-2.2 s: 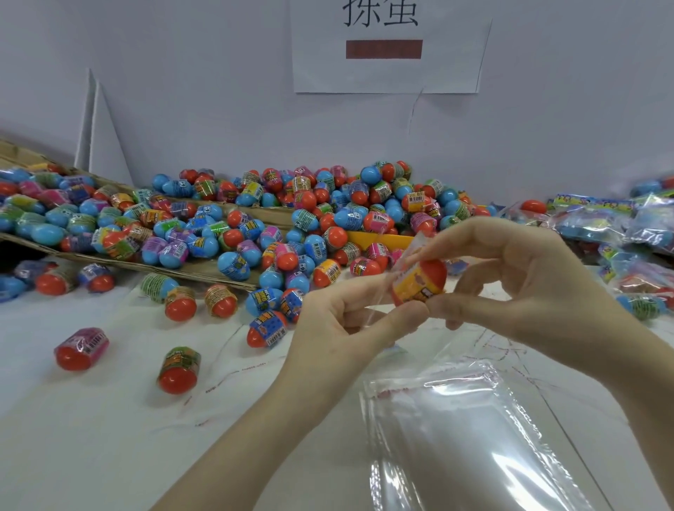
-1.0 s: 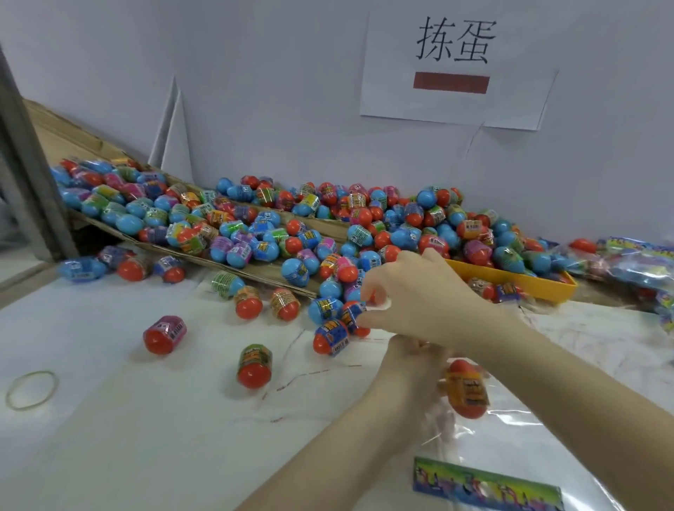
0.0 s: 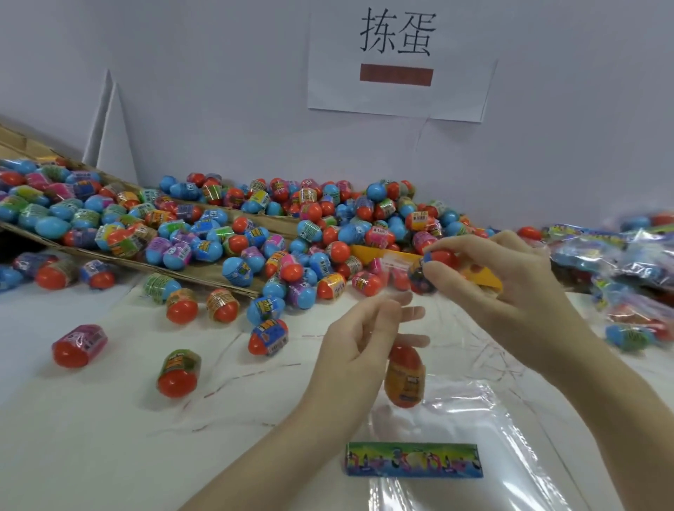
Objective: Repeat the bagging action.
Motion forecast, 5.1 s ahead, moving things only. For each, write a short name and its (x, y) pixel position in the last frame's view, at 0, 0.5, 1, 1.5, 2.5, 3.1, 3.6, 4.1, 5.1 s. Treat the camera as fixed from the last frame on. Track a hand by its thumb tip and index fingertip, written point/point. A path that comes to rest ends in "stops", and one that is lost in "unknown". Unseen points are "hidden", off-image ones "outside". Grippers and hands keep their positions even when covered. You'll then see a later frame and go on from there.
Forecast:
clear bag with colorful header: (413, 371) (412, 376) (410, 371) (390, 341) (370, 325) (381, 346) hidden hidden (421, 403)
red egg with orange label: (404, 376) (413, 398) (415, 403) (401, 365) (397, 330) (405, 335) hidden hidden (443, 427)
red egg with blue label: (432, 271) (431, 305) (417, 360) (385, 324) (356, 335) (367, 350) hidden hidden (398, 425)
red egg with blue label: (269, 337) (269, 337) (269, 337) (269, 337) (269, 337) (269, 337) hidden hidden (411, 320)
left hand: (397, 300)/(418, 292) (391, 299)/(423, 286) (375, 289)/(407, 273) (339, 266)/(373, 254) (378, 300)/(374, 304) (398, 311)/(393, 313) unknown
right hand: (421, 271)/(420, 265) (421, 290)/(416, 299) (414, 300)/(395, 303) (413, 316)/(421, 237) (373, 376)/(368, 343) (378, 384)/(373, 320) unknown

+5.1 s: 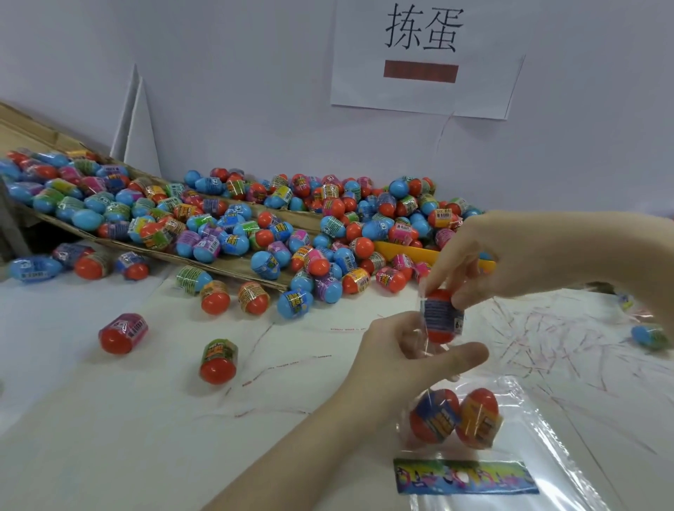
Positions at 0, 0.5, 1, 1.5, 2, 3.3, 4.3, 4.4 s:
clear bag with colorful header: (455, 395) (458, 393) (460, 386) (454, 395) (451, 395) (434, 404) (442, 410) (443, 413)
red egg with orange label: (478, 418) (480, 418) (484, 402) (476, 424) (473, 420) (457, 437) (466, 442) (467, 447)
red egg with blue label: (434, 415) (436, 416) (443, 406) (430, 418) (427, 413) (411, 423) (419, 434) (419, 438)
red egg with blue label: (441, 315) (435, 318) (455, 285) (444, 315) (446, 310) (438, 338) (448, 311) (449, 316)
left hand: (491, 348)/(473, 324) (476, 332)/(462, 317) (472, 340)/(465, 310) (477, 330)/(468, 315) (466, 319)/(464, 296) (414, 279)/(446, 287) (440, 331)/(457, 314) (435, 327)/(458, 320)
right hand: (423, 297)/(403, 282) (422, 313)/(408, 301) (444, 284)/(441, 266) (427, 302)/(427, 293) (438, 304)/(434, 295) (435, 332)/(414, 316) (442, 317)/(439, 295) (442, 322)/(439, 302)

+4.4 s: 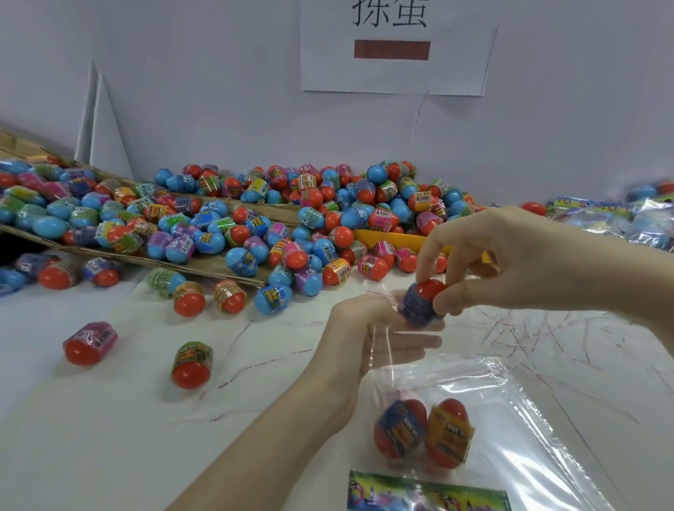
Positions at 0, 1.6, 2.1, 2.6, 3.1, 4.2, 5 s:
clear bag with colorful header: (423, 400) (421, 389) (424, 382) (423, 379) (424, 381) (425, 386) (428, 387)
red egg with blue label: (423, 301) (401, 367) (402, 366) (405, 367) (402, 366) (406, 369) (412, 371)
blue egg with blue label: (273, 299) (360, 194) (435, 278) (440, 320) (444, 369) stops
left hand: (412, 314)/(436, 304) (403, 286)/(433, 292) (406, 284)/(427, 283) (396, 274)/(419, 269) (393, 267)/(421, 268) (387, 279)/(431, 297) (419, 292)/(441, 315)
right hand: (417, 308)/(411, 288) (313, 226)/(319, 184) (435, 320)/(421, 253) (435, 340)/(418, 310) (433, 327)/(433, 349) (402, 288)/(398, 276) (407, 272)/(417, 281)

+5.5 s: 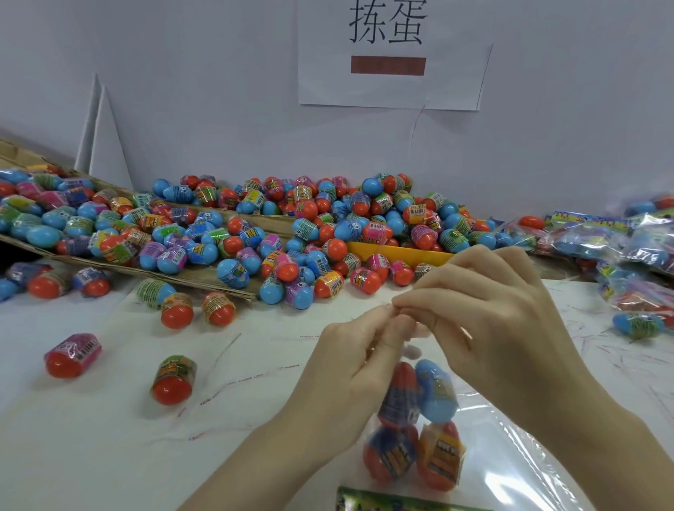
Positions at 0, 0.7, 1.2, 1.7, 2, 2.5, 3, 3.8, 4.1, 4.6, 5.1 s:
clear bag with colorful header: (415, 413) (414, 418) (408, 416) (415, 412) (416, 412) (417, 411) (416, 410) (413, 409) (412, 411) (412, 412) (402, 393)
red egg with orange label: (440, 455) (440, 456) (432, 448) (440, 431) (442, 433) (442, 434) (440, 434) (439, 435) (437, 436) (435, 437) (422, 419)
red egg with blue label: (391, 451) (389, 455) (384, 445) (396, 439) (397, 441) (397, 443) (395, 442) (393, 442) (392, 442) (389, 442) (379, 420)
red egg with blue label: (399, 395) (395, 396) (390, 389) (391, 380) (392, 382) (392, 384) (390, 383) (388, 383) (387, 384) (387, 383) (378, 370)
blue egg with blue label: (435, 391) (431, 392) (425, 389) (427, 373) (427, 374) (428, 376) (427, 376) (426, 377) (426, 378) (424, 378) (416, 365)
thin adhesive backing strip: hidden (402, 318) (397, 292) (582, 280) (586, 289) hidden hidden hidden hidden hidden hidden
left hand: (414, 318)/(440, 314) (407, 313)/(430, 329) (394, 304)/(428, 335) (369, 303)/(407, 324) (371, 304)/(408, 327) (371, 304)/(408, 329) (369, 302)/(407, 328) (369, 302)/(406, 325) (369, 302)/(406, 326) (369, 302)/(405, 325) (351, 283)/(393, 302)
right hand: (404, 300)/(396, 301) (402, 295)/(410, 298) (407, 275)/(415, 291) (587, 272)/(585, 276) (571, 248)/(588, 311) (538, 272)/(541, 251) (574, 275)/(532, 292) (576, 225)/(489, 250) (518, 258)/(481, 238) (480, 276)/(495, 235) (419, 357)/(399, 336)

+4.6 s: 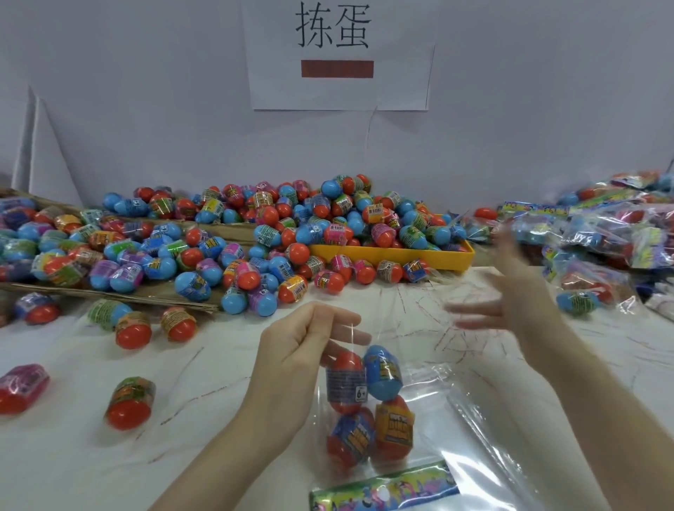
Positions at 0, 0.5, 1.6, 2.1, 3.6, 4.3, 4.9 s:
clear bag with colorful header: (371, 407) (360, 390) (363, 374) (357, 362) (362, 400) (376, 414) (373, 423)
red egg with orange label: (393, 428) (380, 412) (382, 392) (376, 384) (383, 402) (395, 413) (394, 417)
red egg with blue label: (350, 438) (339, 418) (343, 395) (338, 384) (342, 411) (354, 428) (352, 431)
red egg with blue label: (347, 381) (337, 370) (340, 349) (335, 340) (334, 363) (339, 378) (336, 383)
blue egg with blue label: (381, 373) (373, 361) (370, 346) (368, 336) (368, 352) (372, 366) (370, 371)
left hand: (326, 304)/(360, 323) (307, 287)/(348, 302) (330, 319)/(336, 314) (323, 309)/(327, 303) (297, 356)/(307, 348) (284, 365)/(299, 383) (338, 373)/(314, 374)
right hand: (427, 270)/(444, 230) (373, 354)/(356, 334) (392, 317)/(381, 305) (387, 315)/(367, 321) (399, 327)/(399, 337) (404, 346)/(394, 357) (402, 346)/(390, 361)

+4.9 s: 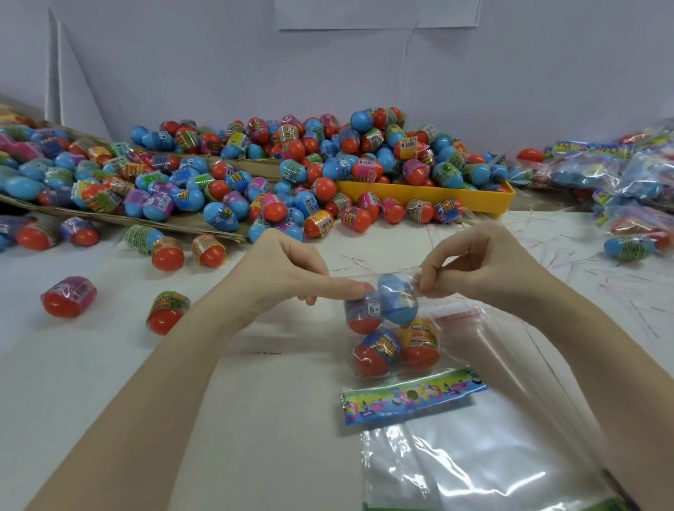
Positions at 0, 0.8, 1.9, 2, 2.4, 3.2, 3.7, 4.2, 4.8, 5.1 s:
clear bag with colorful header: (398, 342) (394, 346) outside outside hidden hidden hidden hidden hidden hidden
red egg with orange label: (419, 341) (416, 356) hidden hidden hidden hidden hidden hidden hidden hidden
clear bag with colorful header: hidden hidden (447, 369) (447, 369) (447, 369) (454, 388) (396, 272) (435, 220) (359, 272) (356, 282)
left hand: (366, 293)/(340, 298) (363, 301)/(342, 297) (302, 189)/(322, 221) (295, 197)/(309, 224) (354, 186)/(433, 234) (370, 226)/(366, 251) (377, 237)/(394, 240) (377, 189)/(341, 188) (324, 222)/(332, 228) (329, 222)/(331, 230)
right hand: (430, 280)/(418, 290) (383, 318)/(366, 283) (625, 123)/(592, 135) (556, 148)/(563, 148) (412, 170)/(340, 219) (401, 324)/(400, 307) (450, 214)/(429, 175) (445, 183)/(458, 180) (375, 173)/(371, 175) (360, 226)/(357, 208)

